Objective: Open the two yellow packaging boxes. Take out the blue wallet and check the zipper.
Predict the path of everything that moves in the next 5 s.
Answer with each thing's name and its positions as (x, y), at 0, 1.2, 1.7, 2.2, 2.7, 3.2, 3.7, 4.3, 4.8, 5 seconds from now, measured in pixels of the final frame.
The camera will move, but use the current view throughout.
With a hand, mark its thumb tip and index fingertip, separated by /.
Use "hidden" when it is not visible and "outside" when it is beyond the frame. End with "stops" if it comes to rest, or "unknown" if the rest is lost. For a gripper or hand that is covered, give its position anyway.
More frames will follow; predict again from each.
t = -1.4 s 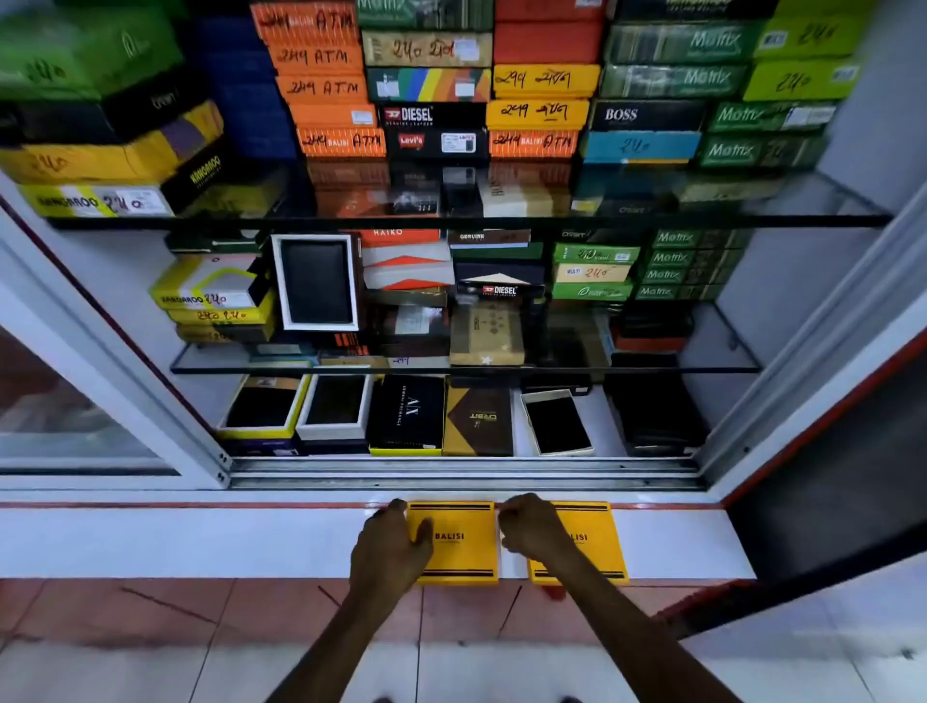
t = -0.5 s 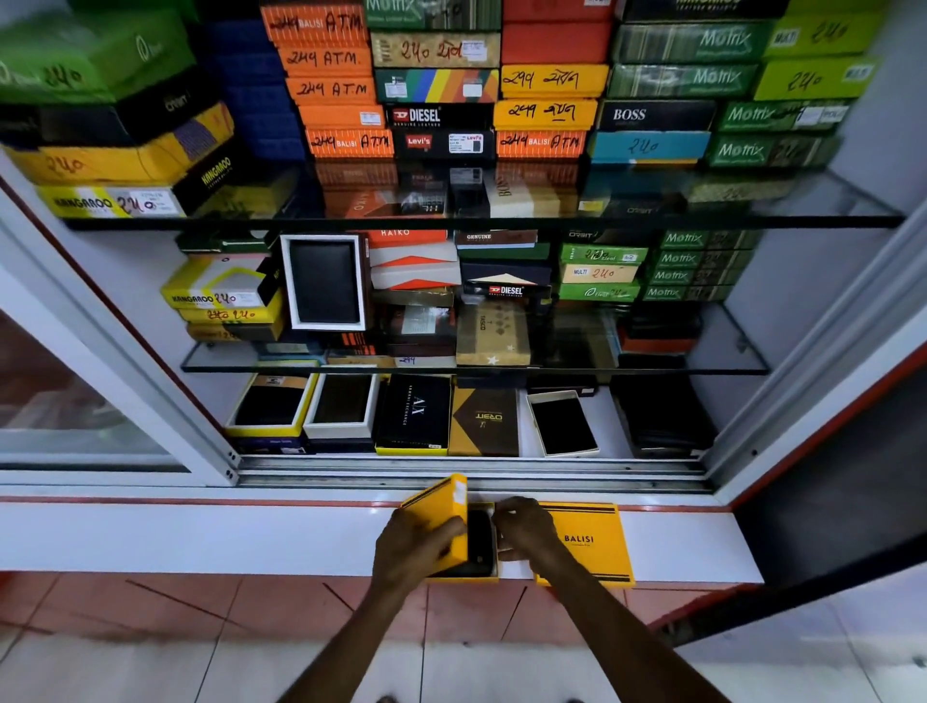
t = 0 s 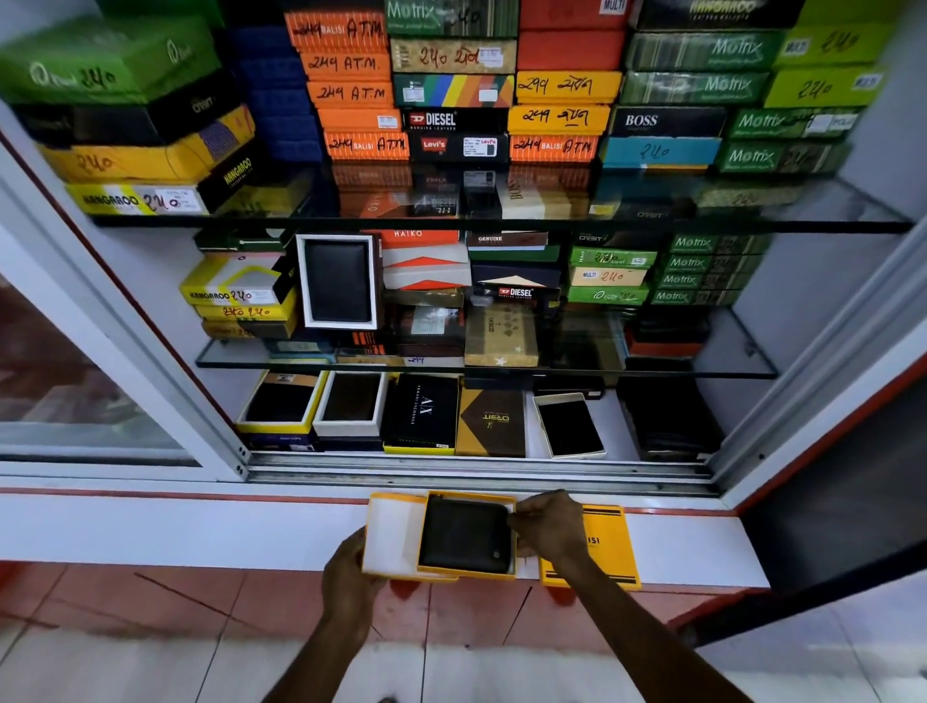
yellow Balisi box lid: (589, 546) (589, 544) (579, 536) (521, 527) (549, 541) hidden hidden hidden hidden hidden
yellow box tray: (468, 535) (449, 541) stops
yellow box tray: hidden hidden hidden (614, 544) (626, 530) (592, 547) (599, 543) (622, 551) stops
blue zippered wallet: hidden hidden hidden (595, 545) (611, 528) (573, 547) (574, 545) (577, 506) (539, 460) (537, 456)
left hand: (369, 544)/(384, 537) (550, 521)/(542, 537) (637, 539)/(528, 513) (494, 511)/(508, 513) (503, 526)/(515, 524) (530, 523)/(545, 538) (531, 513)/(552, 527) (557, 469)/(558, 479) (557, 430)/(547, 422) (552, 417)/(544, 407)
right hand: (510, 518)/(518, 515) (640, 513)/(630, 557) (647, 509)/(622, 530) (645, 538)/(638, 554) (661, 530)/(656, 530) (611, 523)/(605, 517) (580, 508)/(616, 510) (603, 485)/(620, 484) (567, 413)/(555, 393) (570, 401)/(562, 385)

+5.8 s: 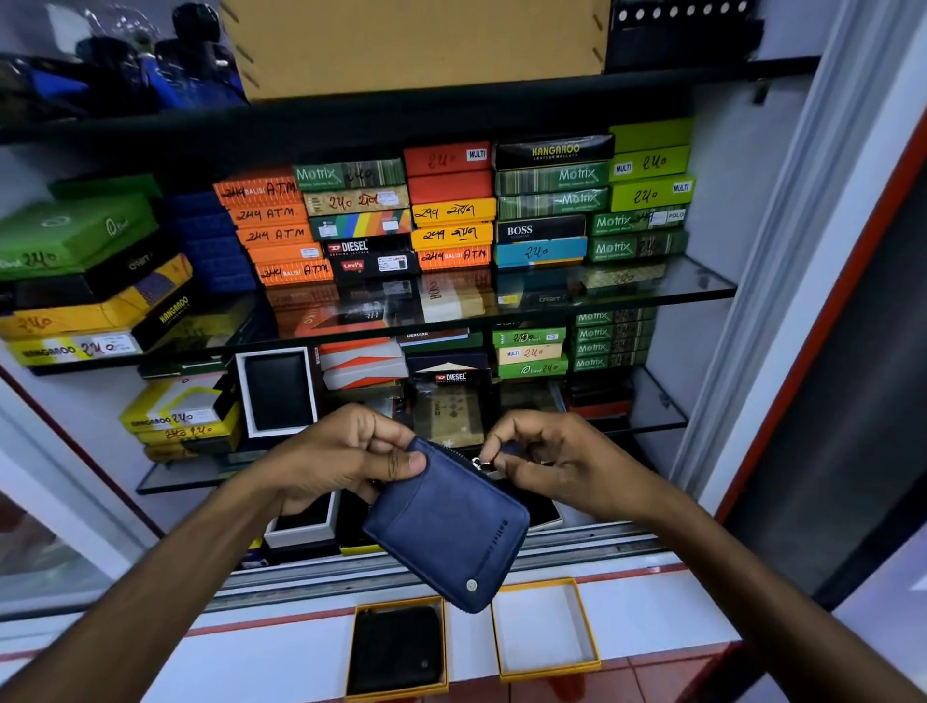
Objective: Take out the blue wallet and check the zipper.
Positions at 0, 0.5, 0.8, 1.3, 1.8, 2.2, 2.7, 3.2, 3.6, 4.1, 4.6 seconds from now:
blue zippered wallet: (446, 523) (437, 514) (441, 480) (448, 429) (454, 427) (452, 433) (462, 500) (502, 495) (510, 475) (538, 540) (543, 624)
left hand: (424, 462)/(437, 465) (413, 457)/(422, 460) (396, 461)/(418, 464) (414, 444)/(431, 454) (426, 446)/(440, 448) (423, 451)/(429, 448) (424, 489)/(450, 467) (459, 483)/(479, 478) (469, 505)/(466, 466) (487, 556)/(499, 525) (521, 617)/(517, 607)
right hand: (491, 463)/(481, 459) (493, 458)/(489, 452) (507, 445)/(508, 438) (464, 486)/(467, 476) (473, 473)/(476, 462) (505, 444)/(504, 432) (514, 425)/(505, 426) (516, 422)/(504, 426) (560, 499)/(557, 459) (582, 540)/(577, 511) (575, 612)/(573, 608)

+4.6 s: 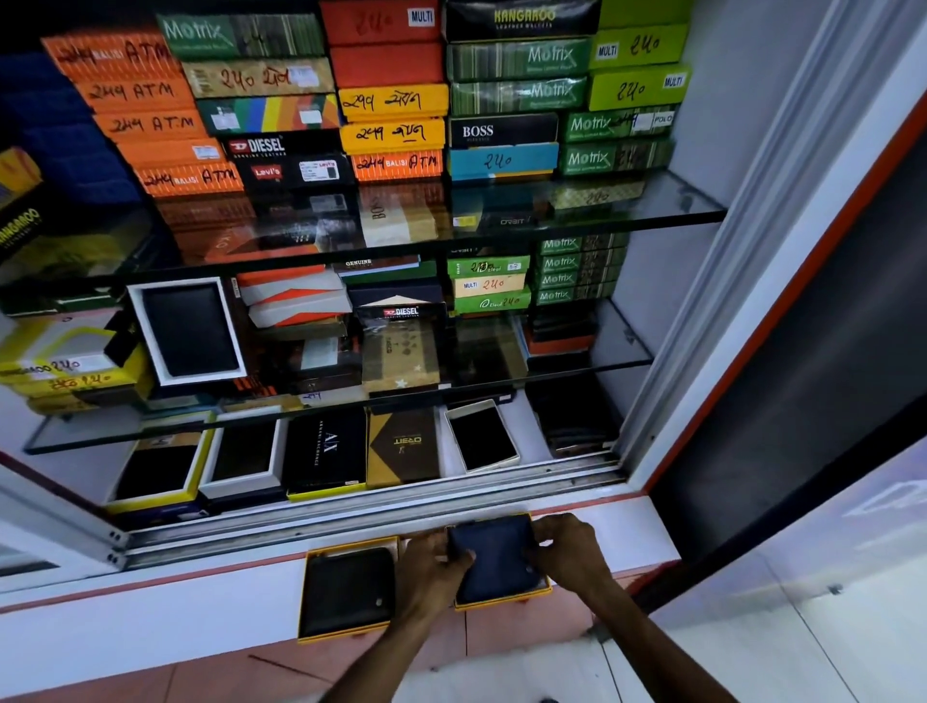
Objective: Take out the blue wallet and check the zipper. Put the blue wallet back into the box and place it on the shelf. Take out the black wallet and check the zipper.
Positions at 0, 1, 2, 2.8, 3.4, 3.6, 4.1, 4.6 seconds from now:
yellow box tray: (349, 588) (349, 588) (349, 588) (341, 594) (320, 608) stops
yellow box tray: (500, 562) (463, 357) (463, 302) stops
blue zippered wallet: (497, 560) (463, 359) (462, 303) stops
black zippered wallet: (349, 590) (349, 590) (349, 590) (333, 592) (293, 533) (282, 523) (273, 504) (285, 389)
left hand: (475, 556)/(471, 546) (403, 371)/(403, 330) (332, 440)/(344, 434) (306, 585)/(308, 587) (300, 499)/(302, 491) (303, 488)/(305, 469) (268, 456)/(280, 450) (263, 388)/(294, 398)
right hand: (529, 547)/(527, 543) (524, 341)/(510, 326) (446, 421)/(433, 415) (343, 567)/(376, 545) (341, 473)/(327, 445) (321, 458)/(296, 425) (341, 442)/(332, 434) (337, 412)/(338, 401)

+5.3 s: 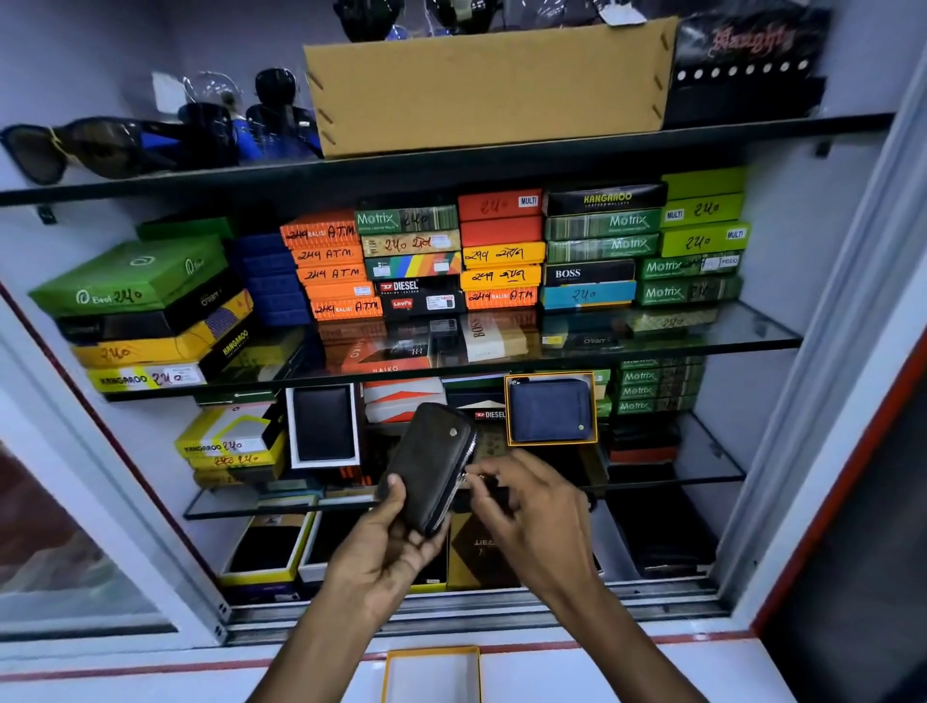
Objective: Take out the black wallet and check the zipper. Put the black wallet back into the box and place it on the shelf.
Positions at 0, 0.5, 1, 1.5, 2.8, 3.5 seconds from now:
yellow box tray: (432, 683) (432, 683) (432, 683) (432, 683) (428, 697) (430, 418)
black zippered wallet: (430, 467) (441, 543) (454, 504) (441, 513) (422, 692) (428, 418)
left hand: (406, 472)/(426, 479) (416, 512)/(442, 503) (428, 485)/(438, 488) (384, 531)/(400, 537) (395, 671)/(395, 678) (392, 426)/(386, 400)
right hand: (470, 477)/(471, 469) (472, 466)/(466, 466) (520, 450)/(498, 485) (506, 509)/(494, 504) (467, 692)/(469, 682) (465, 417)/(476, 388)

